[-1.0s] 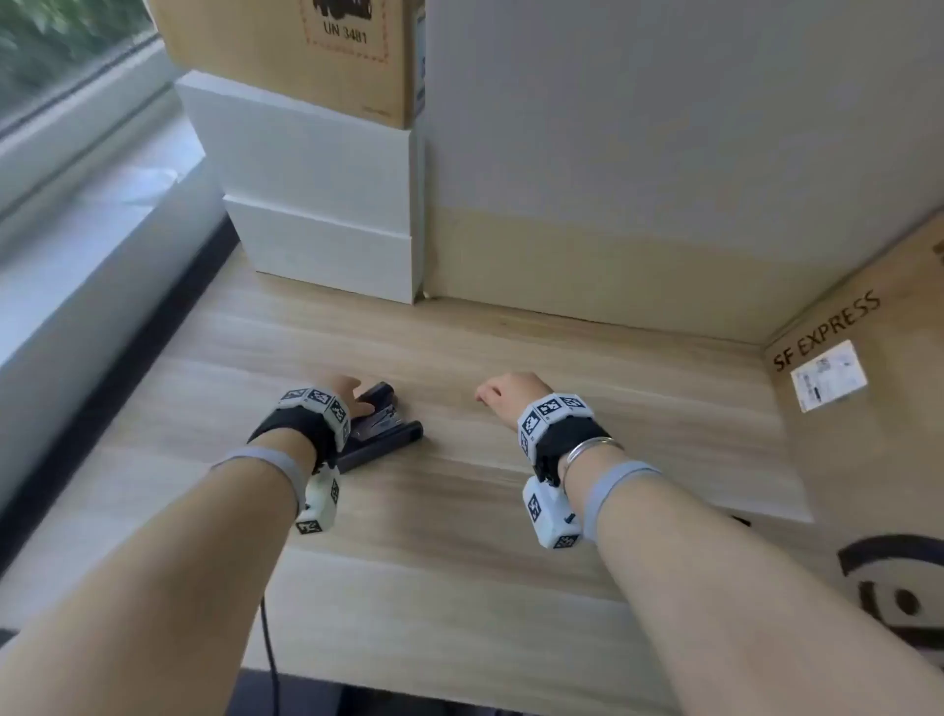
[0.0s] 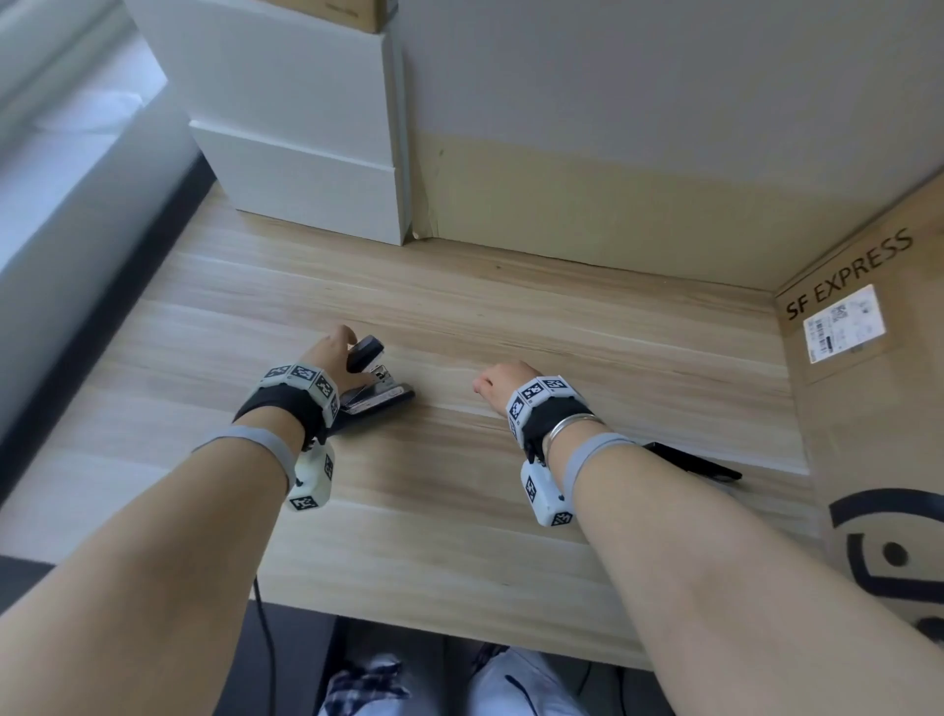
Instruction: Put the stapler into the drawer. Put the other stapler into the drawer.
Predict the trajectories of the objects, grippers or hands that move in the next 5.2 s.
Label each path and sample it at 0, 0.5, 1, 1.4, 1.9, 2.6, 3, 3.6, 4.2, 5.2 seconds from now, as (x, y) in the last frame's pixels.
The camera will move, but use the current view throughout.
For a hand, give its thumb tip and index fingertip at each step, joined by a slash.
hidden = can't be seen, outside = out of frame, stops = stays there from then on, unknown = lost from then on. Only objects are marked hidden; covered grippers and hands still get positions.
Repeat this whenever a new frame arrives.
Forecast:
large dark gray stapler: (364, 384) (356, 413) (153, 536) (57, 691) (142, 681) (184, 645) (173, 648) hidden hidden hidden
slim black stapler: (690, 464) (690, 464) (690, 464) (690, 464) (690, 464) (690, 464) (690, 464) (690, 464) (687, 459) (496, 437)
left hand: (370, 377)/(350, 347) (359, 412)/(340, 399) (155, 537)/(120, 535) (52, 712)/outside (143, 689)/(118, 690) (188, 665)/(161, 660) (174, 665)/(147, 651) (157, 542)/(163, 538) (447, 437)/(442, 434) (480, 474)/(490, 416)
right hand: (483, 377)/(492, 395) (459, 410)/(467, 427) (336, 488)/(340, 469) (263, 531)/(257, 487) (257, 525)/(255, 478) (255, 530)/(254, 478) (253, 531)/(254, 479) (327, 500)/(330, 458) (667, 494)/(662, 460) (505, 473)/(509, 419)

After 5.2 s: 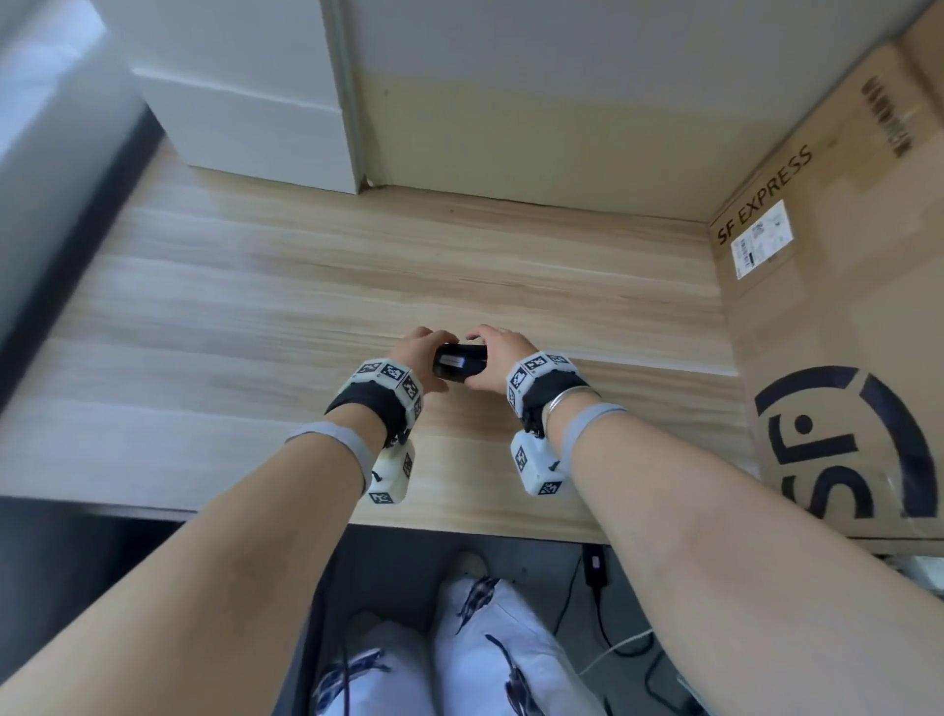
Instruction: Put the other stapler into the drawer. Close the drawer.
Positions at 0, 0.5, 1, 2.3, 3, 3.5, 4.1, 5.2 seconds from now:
slim black stapler: (460, 360) (329, 403) (173, 539) (249, 594) (239, 606) (239, 606) hidden hidden
gray drawer with wooden front: (228, 635) (228, 635) (228, 635) (228, 635) (193, 650) (204, 639) (206, 569) (232, 525)
left hand: (445, 387)/(451, 338) (311, 433)/(306, 406) (176, 576)/(164, 561) (253, 627)/(237, 605) outside outside (179, 603)/(172, 646) (230, 518)/(195, 524)
right hand: (467, 381)/(469, 338) (349, 359)/(368, 371) (326, 407)/(338, 372) (331, 415)/(341, 372) (330, 417)/(340, 375) (332, 417)/(342, 374) (330, 418)/(340, 375) (324, 421)/(338, 377)

